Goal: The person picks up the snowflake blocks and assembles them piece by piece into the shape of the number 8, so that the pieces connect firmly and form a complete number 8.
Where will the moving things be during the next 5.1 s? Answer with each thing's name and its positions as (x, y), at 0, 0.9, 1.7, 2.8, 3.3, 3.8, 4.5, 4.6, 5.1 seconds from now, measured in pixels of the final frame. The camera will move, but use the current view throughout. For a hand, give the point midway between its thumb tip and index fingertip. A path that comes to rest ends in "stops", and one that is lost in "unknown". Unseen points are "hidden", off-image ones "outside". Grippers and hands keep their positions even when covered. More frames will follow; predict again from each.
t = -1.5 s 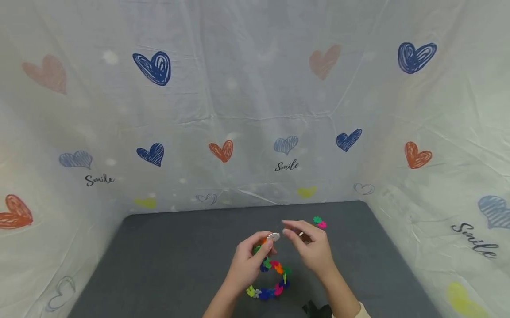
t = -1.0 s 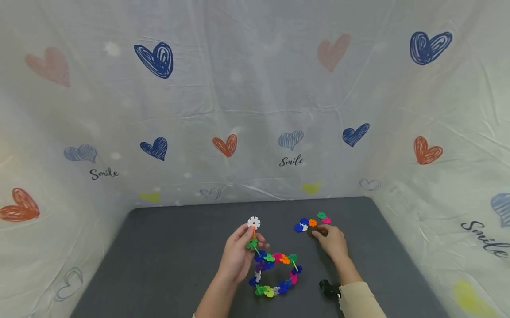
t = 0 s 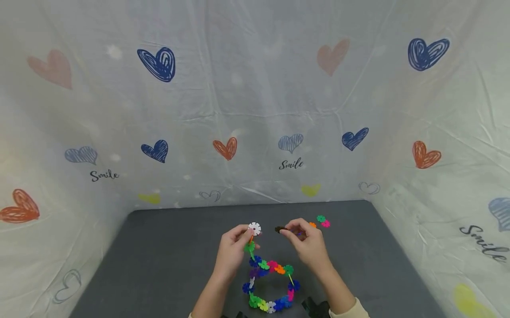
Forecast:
brown snowflake block: (280, 230) (272, 231) (274, 230) (255, 228) (264, 230) (268, 234) (266, 231) (264, 231) (269, 235)
brown snowflake block: hidden hidden hidden (319, 234) (290, 230) (277, 230) (281, 227) (283, 227) (277, 231)
left hand: (254, 230) (261, 231) (264, 232) (248, 233) (256, 234) (259, 235) (258, 234) (257, 234) (263, 236)
right hand: (282, 232) (273, 234) (289, 223) (319, 238) (291, 230) (278, 229) (283, 227) (284, 227) (279, 231)

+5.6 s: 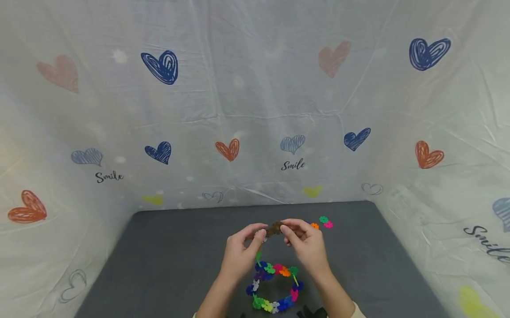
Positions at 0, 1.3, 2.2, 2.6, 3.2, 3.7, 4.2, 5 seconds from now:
brown snowflake block: (269, 232) (250, 243) (252, 243) (254, 243) hidden hidden (256, 244) hidden
brown snowflake block: (277, 227) (254, 233) (257, 234) (258, 234) (264, 235) (266, 236) (261, 236) (261, 236)
green snowflake block: (324, 219) (324, 219) (321, 234) (297, 233) (273, 238) (273, 240) (269, 237) (267, 238)
pink snowflake block: (328, 224) (328, 224) (328, 224) (328, 224) (328, 224) (328, 224) (327, 232) (307, 236)
left hand: (266, 229) (249, 233) (253, 235) (255, 235) (260, 236) (263, 238) (257, 236) (259, 238)
right hand: (280, 227) (316, 227) (319, 235) (297, 236) (273, 240) (274, 241) (316, 229) (304, 237)

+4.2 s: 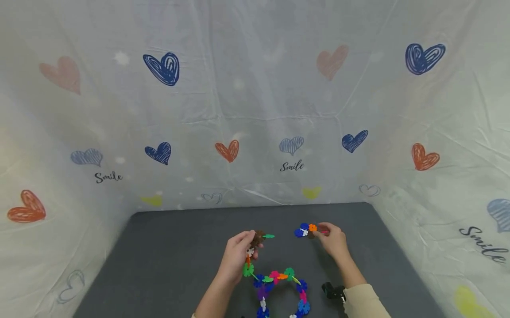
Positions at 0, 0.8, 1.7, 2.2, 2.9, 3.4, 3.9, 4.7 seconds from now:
green snowflake block: (269, 236) (267, 237) (269, 240) (269, 243) (271, 242) (267, 237) (260, 237) (260, 257)
pink snowflake block: (325, 232) (306, 235) (278, 241) (277, 245) (279, 244) (275, 236) (268, 235) (266, 253)
left hand: (256, 236) (258, 238) (261, 239) (262, 242) (264, 241) (260, 239) (252, 239) (260, 251)
right hand: (314, 229) (303, 237) (275, 239) (274, 241) (275, 238) (287, 230) (291, 264) (292, 245)

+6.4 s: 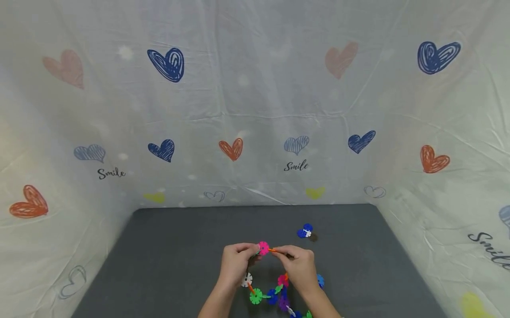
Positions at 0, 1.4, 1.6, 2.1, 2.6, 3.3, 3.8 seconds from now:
blue snowflake block: (301, 234) (301, 232) (298, 233) (282, 242) (279, 248) stops
right hand: (270, 253) (301, 234) (297, 235) (280, 243) (277, 245) (280, 247) (277, 250)

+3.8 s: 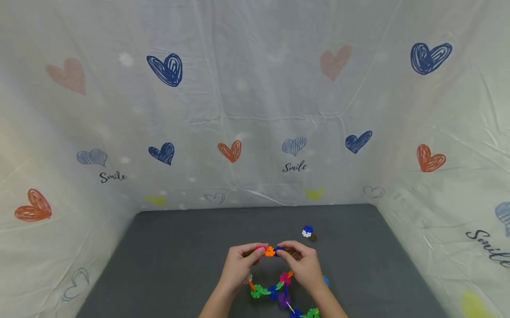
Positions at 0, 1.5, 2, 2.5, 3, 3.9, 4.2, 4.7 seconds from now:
pink snowflake block: (261, 249) (253, 261) (247, 256) hidden hidden (246, 260) stops
orange snowflake block: (269, 252) (262, 260) (260, 258) (256, 254) stops
blue snowflake block: (279, 250) (269, 264) (265, 254) (260, 249) stops
blue snowflake block: (308, 229) (308, 229) (307, 227) (308, 228) (292, 230) (267, 248) stops
left hand: (264, 247) (268, 261) (260, 253) (256, 247) stops
right hand: (276, 250) (283, 246) (309, 229) (306, 229) (291, 230) (267, 251) stops

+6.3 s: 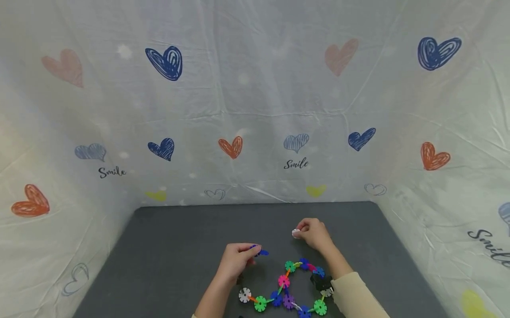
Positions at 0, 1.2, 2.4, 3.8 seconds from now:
white snowflake block: (296, 233) (270, 254) (265, 256) (261, 250)
brown snowflake block: (313, 236) (313, 236) (296, 234) (270, 254)
right hand: (294, 234) (269, 249) (296, 236) (267, 255)

